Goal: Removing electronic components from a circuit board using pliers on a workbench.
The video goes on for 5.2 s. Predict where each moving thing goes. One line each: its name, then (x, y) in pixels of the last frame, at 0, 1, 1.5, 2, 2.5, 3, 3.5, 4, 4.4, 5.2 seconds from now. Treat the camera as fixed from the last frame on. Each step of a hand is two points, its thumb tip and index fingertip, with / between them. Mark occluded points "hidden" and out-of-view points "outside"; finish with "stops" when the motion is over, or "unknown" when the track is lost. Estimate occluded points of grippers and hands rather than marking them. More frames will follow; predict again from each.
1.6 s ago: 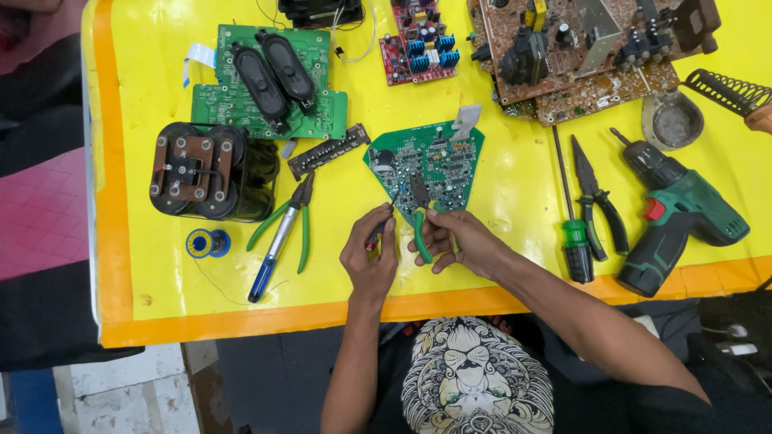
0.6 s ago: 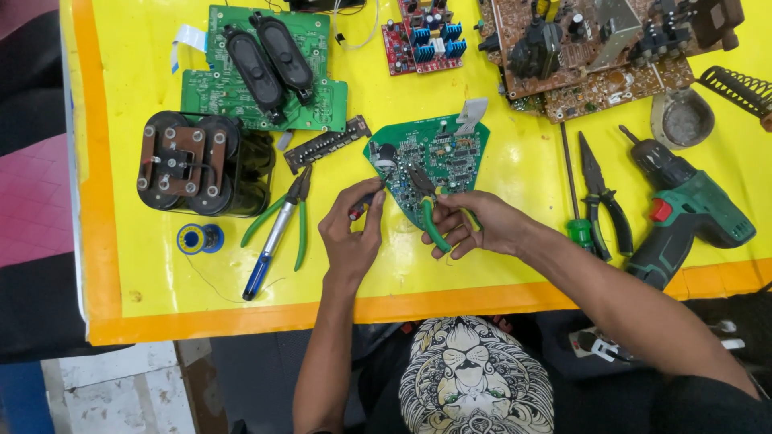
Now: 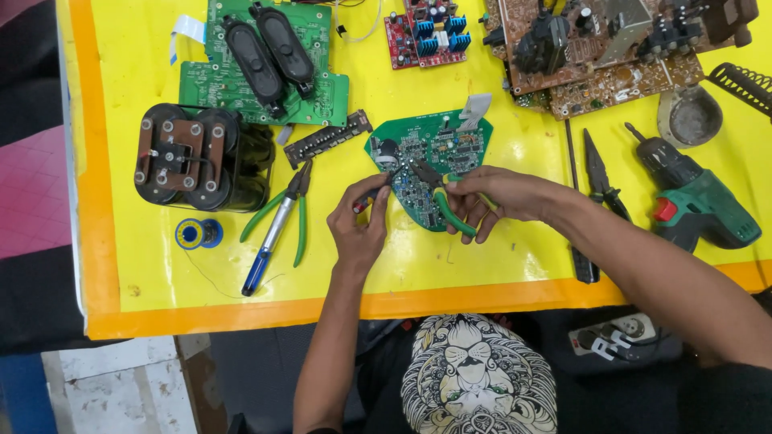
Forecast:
green and yellow handled pliers: (443, 190) (444, 189) (439, 204) (438, 200) (439, 194) (434, 196) (436, 206) (439, 205) (439, 203) (434, 198)
right hand: (444, 187)/(450, 211) (450, 186)/(457, 208) (452, 209)/(444, 229) (457, 201)/(446, 219) (444, 194)/(447, 213) (438, 196)/(440, 215) (442, 215)/(438, 235) (444, 210)/(445, 230) (445, 204)/(448, 224) (439, 198)/(443, 213)

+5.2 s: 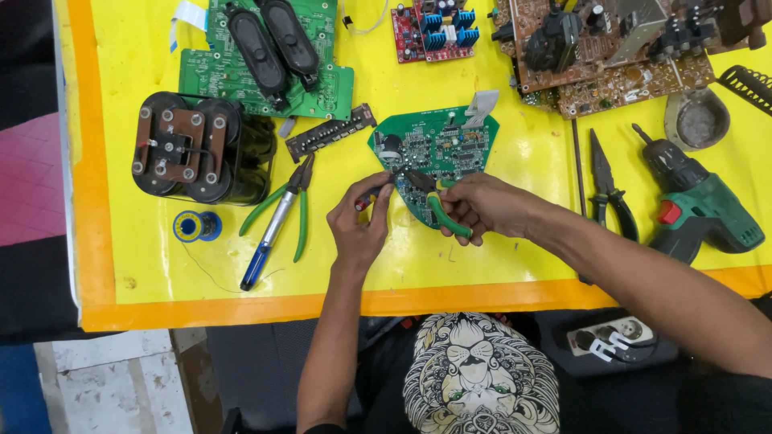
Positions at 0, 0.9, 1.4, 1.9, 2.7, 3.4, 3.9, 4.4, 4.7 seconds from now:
green and yellow handled pliers: (437, 195) (428, 210) (431, 204) (430, 204) (429, 222) (415, 228) (409, 246) (416, 247) (416, 249)
small red and black screwdriver: (370, 195) (360, 198) (360, 199) (360, 198) (357, 203) (358, 204) (359, 206) (360, 210) (366, 211)
left hand: (390, 188)/(387, 179) (376, 190)/(376, 181) (376, 191)/(376, 182) (376, 191)/(376, 182) (372, 197)/(374, 190) (375, 198)/(375, 191) (376, 200)/(377, 193) (380, 203)/(381, 200) (383, 206)/(385, 203)
right hand: (442, 195)/(446, 210) (437, 219)/(431, 235) (438, 209)/(438, 227) (436, 209)/(437, 226) (448, 236)/(434, 246) (431, 242)/(417, 252) (417, 273)/(401, 272) (423, 273)/(405, 272) (423, 276)/(407, 277)

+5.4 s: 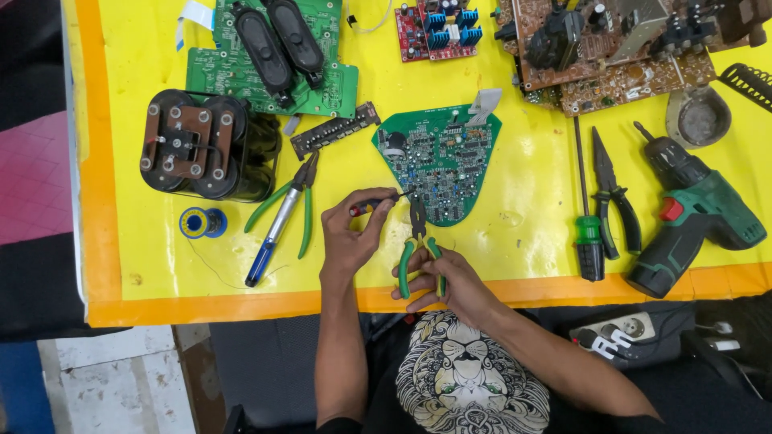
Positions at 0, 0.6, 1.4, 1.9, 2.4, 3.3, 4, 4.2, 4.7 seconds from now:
green and yellow handled pliers: (420, 242) (424, 236) (412, 241) (411, 236) (413, 238) (458, 197) (462, 182) stops
small red and black screwdriver: (370, 205) (371, 205) (372, 204) (373, 204) (377, 205) (399, 179) stops
left hand: (389, 201)/(391, 196) (390, 201)/(392, 196) (389, 200)/(391, 193) (390, 202)/(392, 195) (395, 202)/(397, 195) (421, 174)/(416, 164) stops
right hand: (425, 267)/(409, 269) (428, 255)/(417, 260) (417, 262)/(399, 260) (411, 254)/(401, 257) (411, 262)/(400, 262) (483, 211)/(454, 219) (488, 185)/(470, 195) (486, 186)/(469, 197) (475, 188)/(464, 200)

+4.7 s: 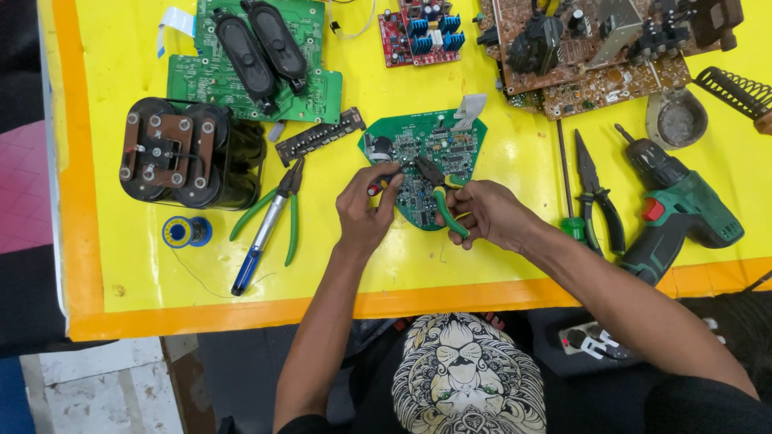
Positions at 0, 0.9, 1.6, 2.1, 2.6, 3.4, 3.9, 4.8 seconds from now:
green and yellow handled pliers: (443, 189) (433, 185) (440, 183) (435, 174) (434, 172) (436, 186) stops
small red and black screwdriver: (379, 186) (383, 161) (376, 154) (377, 159) (378, 162) (381, 162) (385, 163) (378, 159)
left hand: (402, 177)/(396, 167) (404, 155)/(399, 142) stops
right hand: (459, 194)/(449, 205) (456, 195)/(433, 205) (455, 190)/(440, 200) (455, 184)/(434, 192) (448, 181)/(433, 188) (459, 199)/(433, 205) (451, 194)/(430, 202) (450, 196)/(433, 204)

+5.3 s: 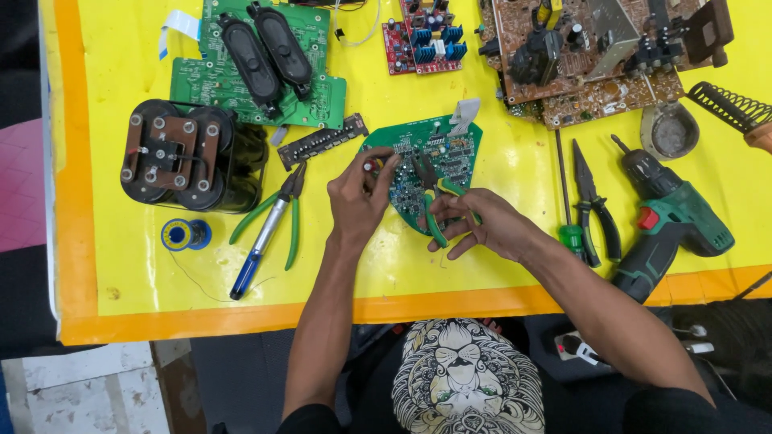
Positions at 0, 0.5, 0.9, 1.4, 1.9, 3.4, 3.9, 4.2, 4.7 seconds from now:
green and yellow handled pliers: (434, 192) (442, 178) (444, 172) (451, 193) (480, 199) (466, 189) (471, 189) (477, 172) (473, 202)
small red and black screwdriver: (374, 165) (374, 166) (369, 167) (372, 172) (401, 170) (403, 175) (404, 174) (405, 176) (398, 175)
left hand: (397, 162)/(391, 152) (396, 164)/(391, 153) (393, 164)/(389, 154) (398, 167)/(395, 156) (424, 171)/(419, 161) (423, 174)/(418, 163) (423, 174)/(419, 164) (427, 173)/(422, 163) (419, 171)/(414, 161)
right hand: (453, 203)/(431, 213) (455, 180)/(443, 197) (462, 177)/(446, 195) (474, 214)/(455, 223) (505, 224)/(478, 228) (489, 213)/(465, 211) (492, 205)/(477, 206) (505, 174)/(487, 182) (503, 216)/(479, 225)

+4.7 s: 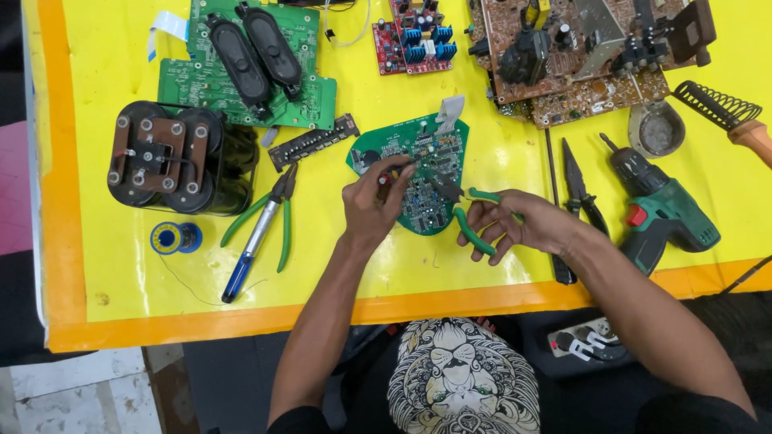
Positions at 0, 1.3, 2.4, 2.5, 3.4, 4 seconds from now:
green and yellow handled pliers: (464, 203) (476, 213) (486, 201) (480, 198) (487, 192) (492, 180)
small red and black screwdriver: (390, 176) (396, 193) (395, 193) (401, 192) stops
left hand: (410, 172)/(406, 162) (421, 191)/(421, 182) (419, 187)/(419, 176) stops
right hand: (494, 216)/(470, 225) (505, 238)/(478, 238) (508, 227)/(482, 225) (506, 220)/(480, 220) (511, 204)/(491, 212) (512, 182)/(505, 197)

